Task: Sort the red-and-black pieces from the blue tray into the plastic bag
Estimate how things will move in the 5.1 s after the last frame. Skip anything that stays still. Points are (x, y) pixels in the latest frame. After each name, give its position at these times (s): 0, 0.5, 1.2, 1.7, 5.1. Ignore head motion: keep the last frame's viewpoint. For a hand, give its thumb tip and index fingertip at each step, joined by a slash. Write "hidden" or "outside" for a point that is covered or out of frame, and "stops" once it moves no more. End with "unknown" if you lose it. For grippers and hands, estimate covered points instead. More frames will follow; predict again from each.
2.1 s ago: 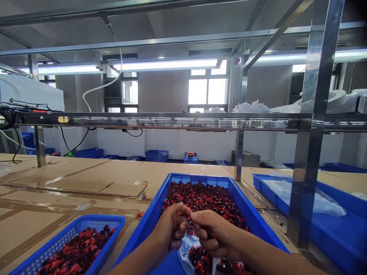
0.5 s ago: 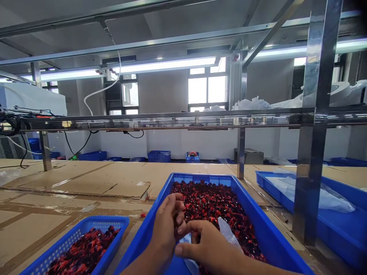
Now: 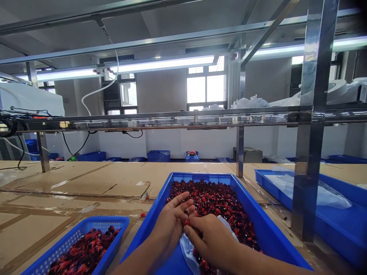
handful of red-and-black pieces: (188, 222) (209, 225) (214, 214) (206, 231) hidden
left hand: (187, 216)/(186, 193) (193, 201)/(188, 193) (195, 207)/(194, 195) (197, 216)/(203, 205) (215, 241)/(213, 231)
right hand: (187, 228)/(193, 241) (206, 227)/(189, 211) (206, 192)/(197, 205) (201, 223)/(198, 237) (192, 215)/(192, 215)

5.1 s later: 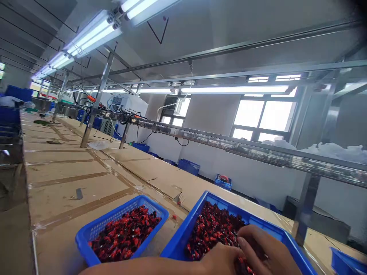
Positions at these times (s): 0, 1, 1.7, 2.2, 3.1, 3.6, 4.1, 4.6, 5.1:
handful of red-and-black pieces: hidden (233, 252) (232, 243) (230, 241) (227, 239) (230, 241) (231, 248) (229, 249) (227, 247)
left hand: outside (247, 267)/(251, 266) (248, 254)/(239, 255) (242, 254)/(239, 253) (243, 250)/(231, 252) (241, 254)/(234, 254) (241, 261)/(239, 257) (241, 262)/(237, 260) (238, 264)/(234, 261)
right hand: (239, 244)/(238, 244) (244, 257)/(236, 251) (246, 243)/(245, 237) (248, 252)/(242, 239) (248, 251)/(237, 240) (241, 245)/(238, 237) (242, 235)/(243, 246) (245, 238)/(239, 241) (234, 257)/(238, 256)

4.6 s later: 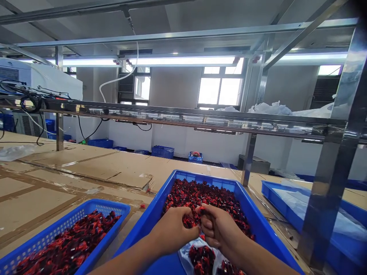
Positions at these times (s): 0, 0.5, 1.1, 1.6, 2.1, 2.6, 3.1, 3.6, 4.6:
handful of red-and-black pieces: (189, 222) (188, 220) (184, 214) (183, 215) (182, 224) (185, 228) (186, 234) (186, 232) (184, 226)
left hand: (199, 229)/(196, 228) (197, 231)/(194, 230) (197, 211)/(193, 224) (197, 210)/(189, 223) (188, 203)/(188, 222) (192, 205)/(195, 226) (194, 214)/(196, 232) (195, 211)/(195, 226) (196, 202)/(194, 219)
right hand: (203, 204)/(197, 210) (192, 228)/(196, 224) (207, 199)/(207, 210) (207, 201)/(212, 214) (187, 230)/(192, 228) (192, 228)/(191, 225) (193, 228)/(186, 218) (196, 227)/(190, 219) (201, 209)/(191, 209)

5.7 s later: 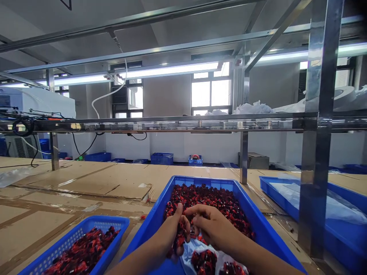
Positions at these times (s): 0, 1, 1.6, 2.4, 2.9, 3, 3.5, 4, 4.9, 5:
handful of red-and-black pieces: (180, 236) (179, 235) (180, 230) (182, 232) (181, 236) (181, 236) (183, 241) (184, 242) (188, 236) (191, 235)
left hand: (181, 200)/(190, 230) (192, 215)/(188, 228) (188, 210)/(192, 218) (190, 210)/(193, 233) (193, 215)/(199, 228) (193, 215)/(199, 228) (196, 221)/(201, 236) (196, 222)/(200, 234) (193, 213)/(197, 210) (196, 219)/(197, 209)
right hand: (192, 219)/(186, 217) (199, 229)/(194, 224) (204, 197)/(209, 204) (196, 208)/(196, 215) (204, 197)/(213, 215) (203, 198)/(213, 216) (202, 203)/(213, 220) (207, 203)/(212, 216) (194, 230)/(189, 235) (195, 231)/(189, 236)

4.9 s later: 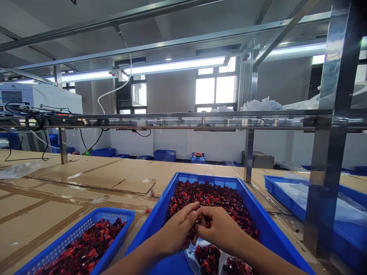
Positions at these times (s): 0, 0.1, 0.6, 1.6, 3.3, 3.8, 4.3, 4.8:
handful of red-and-black pieces: (193, 231) (195, 229) (191, 228) (214, 222) (50, 274) hidden hidden hidden
left hand: (198, 208)/(201, 206) (200, 215)/(201, 205) (194, 202)/(199, 204) (201, 211)/(203, 230) unknown
right hand: (198, 225)/(193, 230) (199, 226)/(193, 230) (198, 218)/(193, 222) (205, 209)/(205, 219) (49, 271)/(62, 272) (35, 254)/(46, 259) (188, 230)/(196, 237) (188, 232)/(183, 214)

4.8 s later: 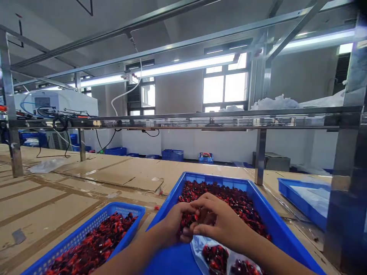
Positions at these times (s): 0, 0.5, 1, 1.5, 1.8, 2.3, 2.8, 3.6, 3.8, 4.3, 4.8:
handful of red-and-black pieces: (188, 220) (183, 218) (184, 221) (188, 224) (195, 227) (191, 223) (191, 219) (190, 222) (192, 225) (192, 222) (195, 222)
left hand: (194, 211)/(196, 218) (190, 206)/(192, 206) (194, 207)/(195, 199) (192, 197)/(196, 216) (200, 202)/(199, 226) (192, 193)/(198, 219) (195, 195)/(198, 217) (196, 220)/(200, 216) (205, 216)/(203, 213) (202, 204)/(200, 196) (207, 202)/(203, 190)
right hand: (196, 230)/(191, 212) (200, 216)/(190, 207) (203, 217)/(196, 212) (192, 235)/(189, 226) (198, 237)/(194, 234) (200, 234)/(197, 227) (203, 221)/(201, 219) (205, 212)/(201, 208) (205, 212)/(202, 208) (203, 208)/(206, 210) (199, 209)/(201, 218)

